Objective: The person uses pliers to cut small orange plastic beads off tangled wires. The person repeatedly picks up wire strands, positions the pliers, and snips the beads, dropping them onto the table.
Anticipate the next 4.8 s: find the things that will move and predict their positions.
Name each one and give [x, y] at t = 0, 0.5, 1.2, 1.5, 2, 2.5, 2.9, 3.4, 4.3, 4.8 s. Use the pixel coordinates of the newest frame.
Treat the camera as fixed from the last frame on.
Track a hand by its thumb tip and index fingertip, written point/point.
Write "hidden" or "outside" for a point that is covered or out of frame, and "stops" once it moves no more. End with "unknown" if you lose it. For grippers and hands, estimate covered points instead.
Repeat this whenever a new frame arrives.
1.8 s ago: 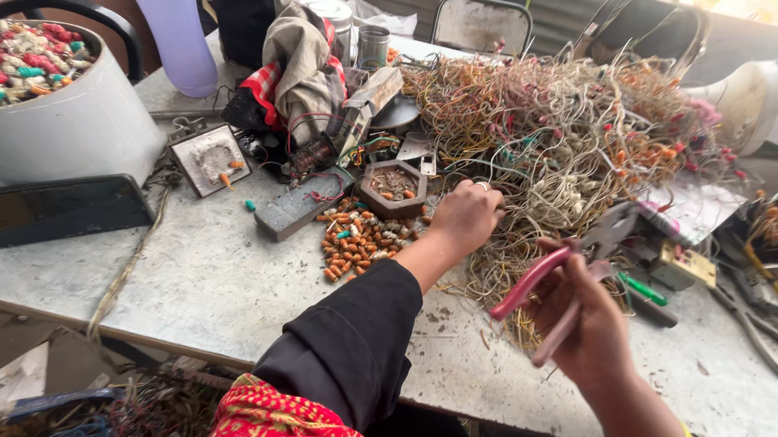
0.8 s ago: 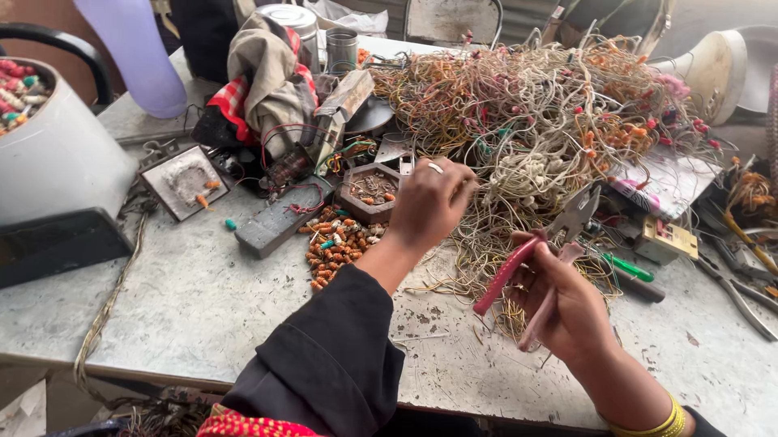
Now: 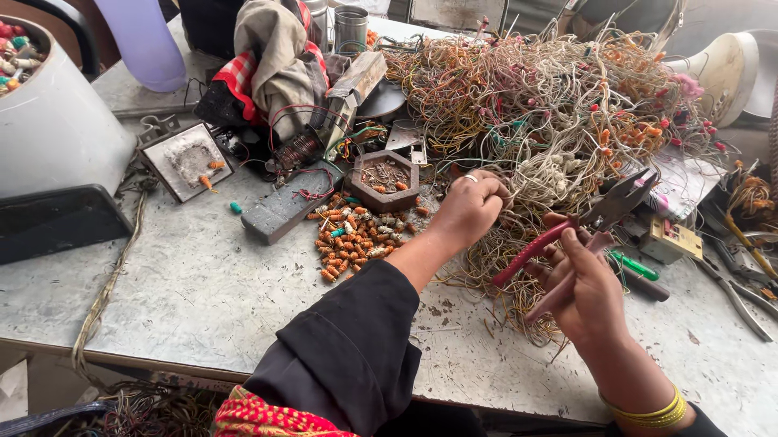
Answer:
red-handled pliers: [582, 233] [586, 230] [600, 231] [593, 231] [531, 254] [516, 261] [515, 263] [515, 260] stops
bundle of off-white wire: [542, 180] [554, 189] [574, 186] [560, 181] [549, 160] [558, 161] [570, 165] [566, 160] [569, 170] [582, 171]
left hand: [497, 197]/[505, 198] [517, 202]/[513, 192] [549, 211]/[546, 189] [522, 193]/[523, 186] [502, 166]/[508, 163] [498, 157]/[504, 153] [514, 181]/[515, 180] [498, 168]/[499, 167] [504, 191]/[491, 198] [524, 206]/[508, 207]
right hand: [573, 232]/[552, 222] [578, 227]/[555, 214] [597, 229]/[563, 219] [580, 240]/[568, 217] [519, 273]/[498, 237] [513, 277]/[483, 250] [513, 274]/[492, 243] [511, 279]/[488, 247] [512, 273]/[491, 261] [508, 270]/[498, 270]

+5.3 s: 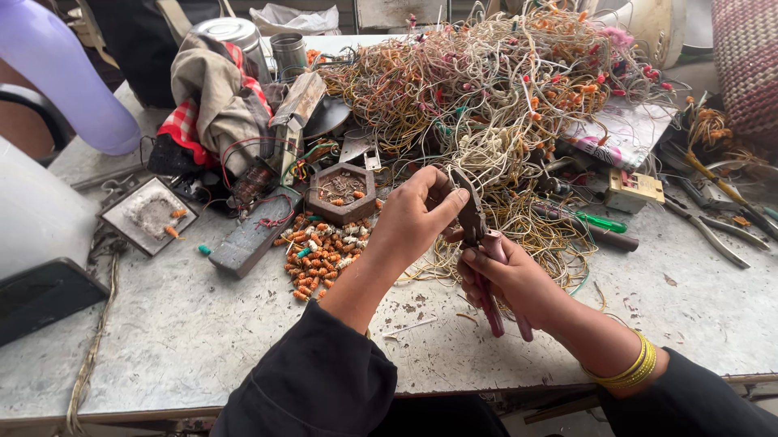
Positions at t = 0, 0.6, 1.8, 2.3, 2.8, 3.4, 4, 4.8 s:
red-handled pliers: [479, 245] [465, 258] [465, 247] [460, 246] [474, 253] [474, 241] [496, 233] [629, 219]
bundle of off-white wire: [485, 153] [474, 159] [487, 155] [492, 151] [486, 155] [473, 161] [470, 161] [498, 170]
left hand: [464, 193]/[451, 198] [421, 175]/[414, 162] [443, 198]/[441, 189] [448, 202]/[448, 190] [452, 204]/[452, 193] [451, 194]/[446, 182] [439, 177]/[434, 170] [412, 203]/[412, 191]
right hand: [466, 252]/[448, 242] [463, 265]/[451, 251] [467, 262]/[458, 239] [465, 261]/[454, 233] [471, 256]/[445, 258] [480, 252]/[446, 248] [478, 248]/[470, 267] [672, 195]/[585, 184]

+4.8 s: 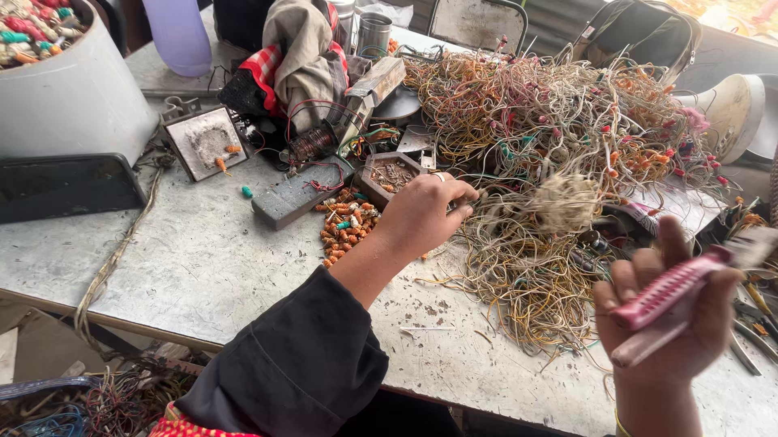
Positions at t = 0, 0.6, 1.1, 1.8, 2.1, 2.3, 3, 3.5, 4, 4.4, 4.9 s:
red-handled pliers: [693, 285] [660, 269] [636, 260] [535, 272] [521, 280] [511, 274] [495, 253] [510, 254] [520, 249] [520, 246] [500, 256]
bundle of off-white wire: [564, 204] [571, 196] [573, 193] [588, 179] [568, 180] [558, 183] [539, 182] [569, 185] [585, 185] [579, 184] [570, 190]
left hand: [470, 209]/[473, 198] [528, 165]/[549, 157] [549, 172]/[540, 164] [512, 183]/[519, 170] [505, 187]/[506, 177] [510, 195]/[510, 183] [486, 174]/[483, 163] [513, 207]/[517, 195] [517, 207]/[521, 195] [515, 206]/[519, 193] [483, 177]/[491, 165]
right hand: [743, 275]/[659, 241] [679, 257]/[627, 247] [633, 257]/[589, 240] [535, 284]/[497, 267] [520, 292]/[484, 270] [514, 283]/[476, 268] [496, 257]/[468, 240] [511, 258]/[484, 236] [515, 254]/[495, 255] [508, 243]/[492, 256] [490, 260]/[483, 244]

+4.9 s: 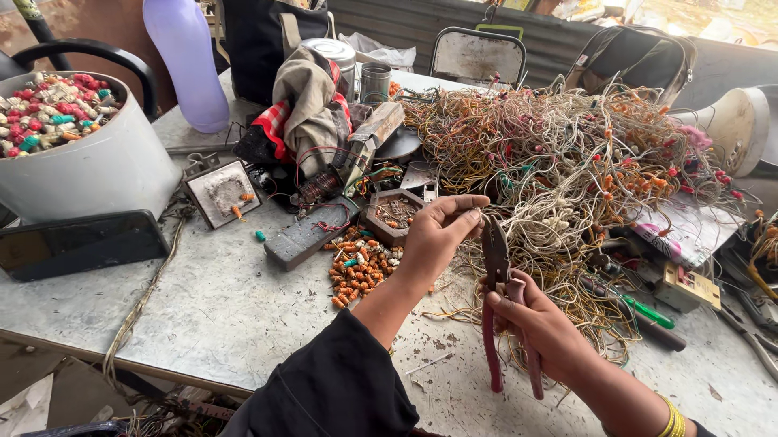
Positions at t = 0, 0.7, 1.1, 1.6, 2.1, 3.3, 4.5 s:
red-handled pliers: [502, 288] [506, 295] [513, 286] [522, 283] [523, 291] [607, 273] [517, 301]
bundle of off-white wire: [543, 226] [543, 226] [543, 226] [543, 226] [543, 226] [543, 226] [562, 231]
left hand: [477, 212]/[485, 201] [506, 243]/[503, 228] [509, 247]/[512, 235] [517, 249]/[521, 236] [513, 247]/[523, 235] [469, 220]/[476, 219] [502, 197]/[500, 188]
right hand: [491, 292]/[485, 276] [503, 297]/[503, 269] [512, 293]/[509, 257] [504, 291]/[502, 270] [515, 292]/[506, 294] [620, 267]/[581, 240] [520, 305]/[498, 277]

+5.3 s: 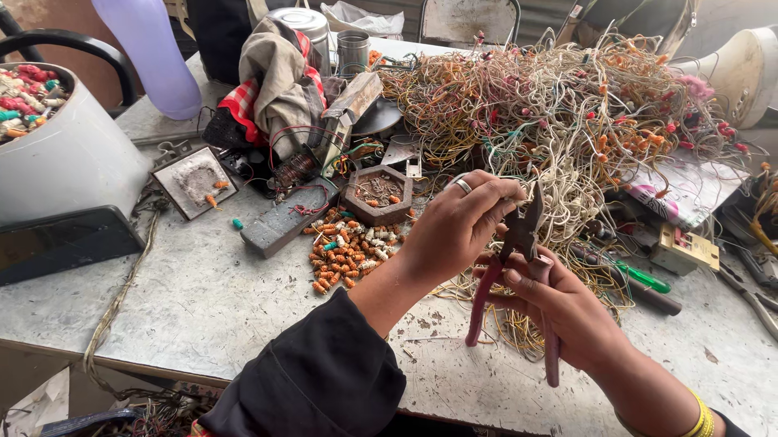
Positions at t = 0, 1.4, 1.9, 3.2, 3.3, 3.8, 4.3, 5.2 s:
red-handled pliers: [518, 261] [537, 259] [526, 259] [494, 276] [495, 275] [513, 268] [516, 263] [529, 267]
bundle of off-white wire: [560, 204] [573, 202] [562, 210] [535, 207] stops
left hand: [513, 206]/[517, 192] [536, 232]/[537, 210] [521, 218]/[519, 205] [489, 184]/[488, 173] [490, 186]/[489, 176] [511, 216]/[515, 201] [517, 225]/[515, 208] [512, 210]/[512, 202]
right hand: [517, 272]/[502, 239] [503, 272]/[500, 285] [508, 273]/[514, 262] [494, 295]/[480, 261] [495, 295]/[480, 258] [511, 282]/[498, 245] [508, 270]/[496, 255] [516, 274]/[512, 288]

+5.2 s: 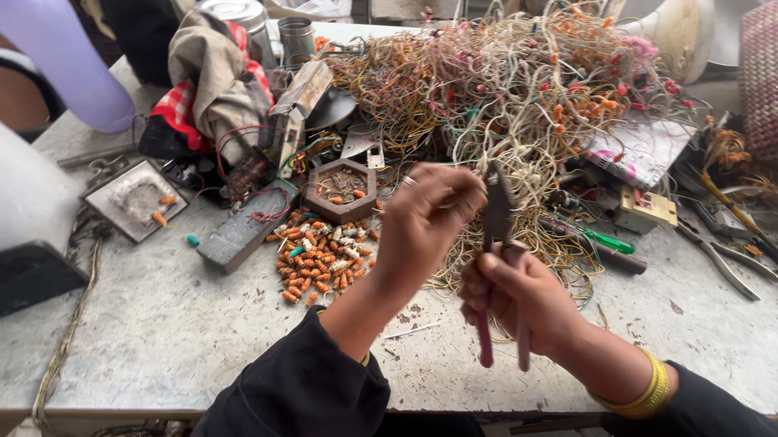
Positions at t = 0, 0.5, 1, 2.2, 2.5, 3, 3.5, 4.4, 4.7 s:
red-handled pliers: [501, 249] [541, 233] [490, 263] [478, 257] [475, 263] [470, 264] [459, 270] [460, 276] [469, 259]
green and white wire strand: [466, 121] [466, 121] [466, 121] [466, 121] [466, 121] [456, 152] [460, 145] [459, 147] [463, 142]
left hand: [478, 194]/[477, 186] [314, 209]/[311, 214] [421, 208]/[427, 188] [393, 172]/[398, 163] [394, 182]/[409, 172] [417, 161]/[413, 155] [425, 175]/[430, 161] [418, 175]/[423, 162] [439, 188]/[441, 174]
right hand: [489, 258]/[486, 272] [553, 245]/[533, 260] [481, 278]/[460, 266] [466, 295]/[456, 277] [463, 308]/[447, 282] [473, 323]/[439, 263] [476, 326]/[430, 269] [483, 331]/[429, 273] [492, 309]/[439, 251]

